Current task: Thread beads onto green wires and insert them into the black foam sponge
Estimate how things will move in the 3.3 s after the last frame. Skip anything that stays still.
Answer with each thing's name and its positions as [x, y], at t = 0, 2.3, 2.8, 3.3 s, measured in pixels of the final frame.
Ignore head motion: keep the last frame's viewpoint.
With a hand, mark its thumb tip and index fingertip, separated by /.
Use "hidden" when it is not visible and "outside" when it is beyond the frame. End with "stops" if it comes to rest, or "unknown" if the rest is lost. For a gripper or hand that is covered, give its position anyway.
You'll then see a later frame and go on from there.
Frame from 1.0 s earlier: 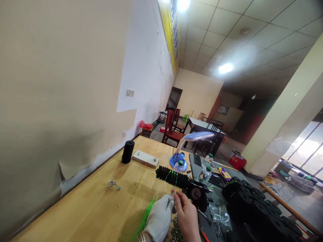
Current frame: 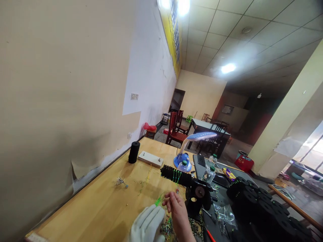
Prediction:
left hand: [160, 233]/[163, 213] [179, 200]/[179, 201] [178, 202]/[179, 202] [176, 202]/[174, 217]
right hand: [172, 191]/[165, 197] [179, 179]/[177, 170] [176, 181]/[177, 169] [219, 190]/[218, 183]

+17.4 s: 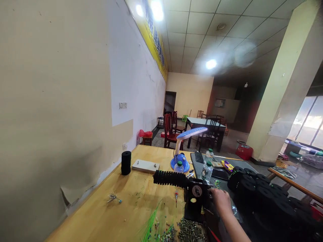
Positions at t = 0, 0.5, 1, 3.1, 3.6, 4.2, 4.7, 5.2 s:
black winder crank handle: [212, 192] [214, 209] [220, 214] [221, 214] [219, 200] [216, 186] [214, 186] [212, 214]
right hand: [216, 194]/[209, 194] [218, 207]/[210, 207] [224, 217]/[217, 212] [226, 215]/[219, 209] [224, 203]/[219, 198] [218, 187]/[213, 184] [215, 186]/[211, 188] [218, 186]/[215, 181]

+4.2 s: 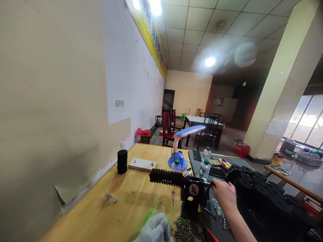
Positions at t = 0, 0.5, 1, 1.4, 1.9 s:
black winder crank handle: [213, 184] [211, 184] [209, 213] stops
left hand: [170, 216]/[166, 233] [169, 206]/[168, 220] [169, 200]/[168, 214] [174, 203]/[173, 209] [161, 175]/[165, 173]
right hand: [215, 185]/[210, 182] [212, 184]/[208, 186] [215, 184]/[212, 179] [165, 184]/[161, 190] [164, 193]/[163, 203]

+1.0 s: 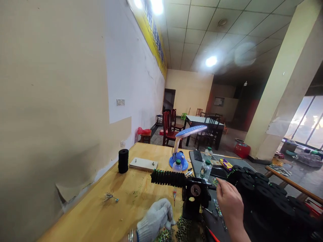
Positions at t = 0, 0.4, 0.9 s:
left hand: [171, 201]/[170, 214] [176, 203]/[175, 209] [164, 176]/[167, 173]
right hand: [217, 185]/[214, 179] [167, 184]/[163, 189] [166, 193]/[165, 203]

